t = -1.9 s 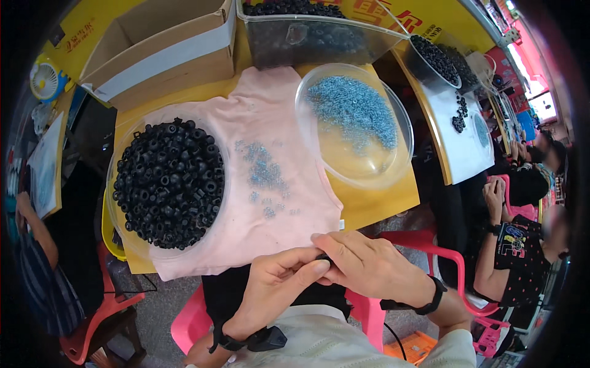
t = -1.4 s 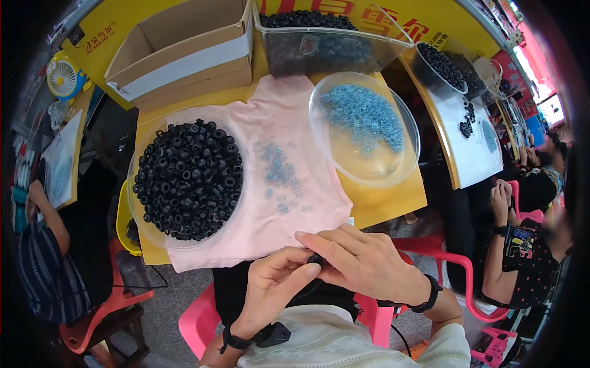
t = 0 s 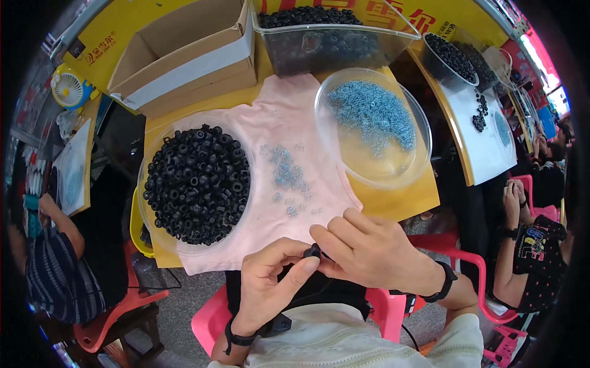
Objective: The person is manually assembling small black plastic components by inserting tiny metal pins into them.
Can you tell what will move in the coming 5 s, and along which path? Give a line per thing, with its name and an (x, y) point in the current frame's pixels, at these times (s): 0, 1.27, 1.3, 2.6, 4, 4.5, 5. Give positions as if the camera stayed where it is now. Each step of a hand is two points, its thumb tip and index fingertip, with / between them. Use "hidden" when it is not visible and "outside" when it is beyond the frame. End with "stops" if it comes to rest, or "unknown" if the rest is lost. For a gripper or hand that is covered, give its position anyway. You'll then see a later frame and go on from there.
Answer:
round black plastic shell: (311, 253) (296, 240) (296, 240) (279, 227) (301, 283) (317, 281) (321, 247)
small black plastic plunger: (316, 248) (301, 236) (301, 235) (314, 201) (306, 279) hidden hidden
left hand: (312, 262)/(314, 251) (289, 245)/(297, 232) (289, 245)/(297, 232) (276, 228)/(286, 218) (289, 286)/(298, 271) (304, 282)/(312, 267) (296, 242)/(316, 236)
right hand: (323, 260)/(322, 233) (304, 251)/(302, 221) (305, 251)/(301, 221) (323, 204)/(320, 194) (319, 287)/(313, 270) (326, 285)/(329, 270) (327, 251)/(333, 236)

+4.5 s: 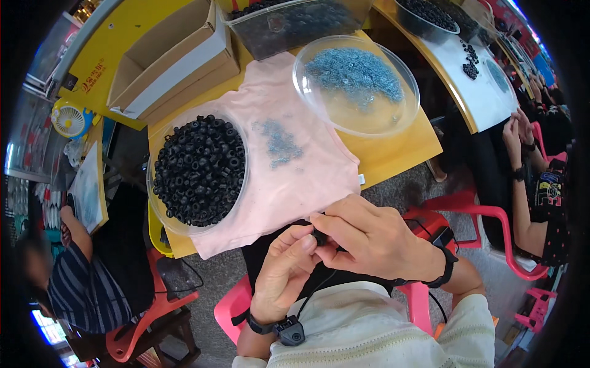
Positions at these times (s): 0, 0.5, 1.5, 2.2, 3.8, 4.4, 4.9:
round black plastic shell: (319, 237) (317, 201) hidden (319, 217) (302, 170) hidden hidden
left hand: (307, 242)/(314, 225) (292, 201)/(313, 194) (308, 214)/(309, 204) (313, 225)/(325, 211) (288, 184)/(299, 167) (215, 275)/(223, 275) outside
right hand: (328, 241)/(326, 222) (325, 206)/(327, 187) (317, 222)/(320, 202) (323, 227)/(325, 204) (311, 175)/(305, 146) outside (337, 145)/(340, 137)

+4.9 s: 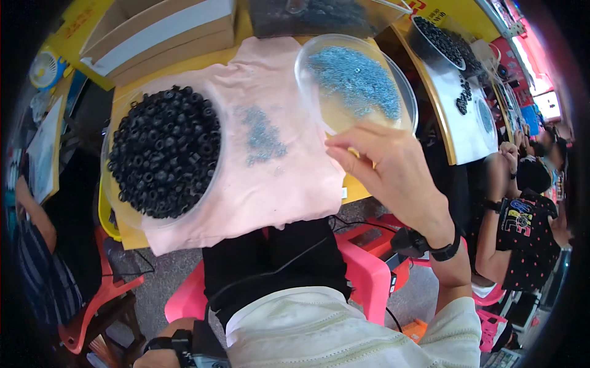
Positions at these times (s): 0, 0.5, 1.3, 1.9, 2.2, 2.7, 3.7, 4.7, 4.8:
round black plastic shell: hidden hidden hidden (193, 187) (250, 248) (249, 235) (288, 237) (249, 256) (249, 273)
tiny bluish metal spring: hidden hidden hidden hidden hidden (285, 170) (309, 231) (247, 258) (245, 275)
right hand: (337, 154)/(341, 146) (315, 183)/(319, 175) (221, 167)/(228, 153) (204, 197)/(207, 177) (258, 255)/(255, 238) (299, 186)/(303, 172) (319, 232)/(308, 215) (263, 224)/(249, 203) (252, 192)/(243, 176)

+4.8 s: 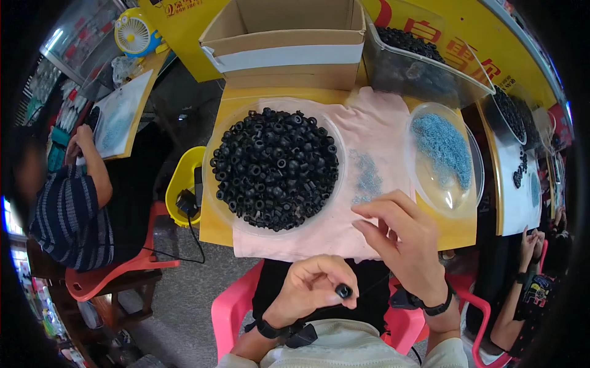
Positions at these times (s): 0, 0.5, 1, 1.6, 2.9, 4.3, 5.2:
left hand: (338, 296)/(347, 280) (337, 293)/(343, 278) (338, 293)/(344, 279) (351, 266)/(352, 265) (369, 214)/(368, 211) (350, 243)/(370, 214) (343, 275)/(350, 250)
right hand: (363, 229)/(363, 215) (323, 194)/(328, 191) (314, 194)/(318, 189) (343, 213)/(343, 200) (383, 234)/(377, 222) (397, 237)/(393, 226) (387, 282)/(387, 266)

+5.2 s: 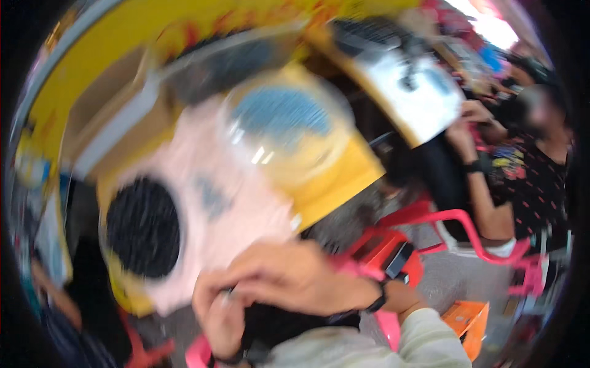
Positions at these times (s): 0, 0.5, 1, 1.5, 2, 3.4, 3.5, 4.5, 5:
round black plastic shell: hidden (239, 309) (235, 303) (223, 294) (226, 287) (228, 284) (229, 283) (224, 274) (222, 282)
small black plastic plunger: hidden (240, 309) (234, 302) (223, 288) (226, 281) (228, 286) (229, 285) hidden hidden
left hand: (217, 299)/(220, 270) (241, 319)/(235, 298) (237, 312)/(228, 295) (229, 301)/(213, 285) (233, 295)/(218, 282) (230, 290)/(225, 282) (230, 290)/(225, 281) (227, 279)/(227, 274) (214, 286)/(213, 281)
right hand: (245, 290)/(232, 276) (251, 309)/(236, 297) (242, 301)/(228, 291) (231, 289)/(219, 277) (235, 283)/(223, 270) (239, 289)/(231, 278) (239, 289)/(231, 277) (234, 275)/(229, 265) (224, 286)/(220, 274)

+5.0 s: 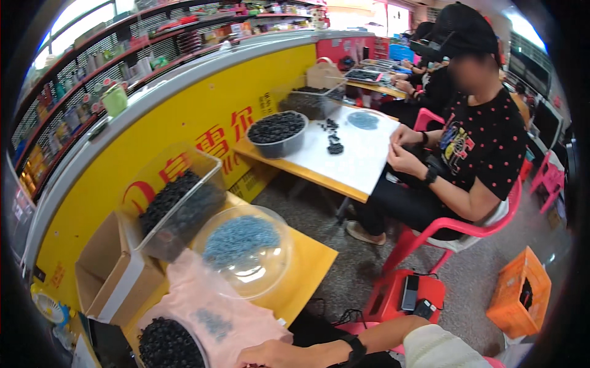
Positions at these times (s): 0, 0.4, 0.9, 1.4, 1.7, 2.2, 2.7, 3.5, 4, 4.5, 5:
small black plastic plunger: hidden hidden hidden outside outside outside outside outside outside outside (245, 367)
right hand: outside outside outside outside outside outside outside outside outside/(247, 364) outside/(251, 367) outside/(243, 363)

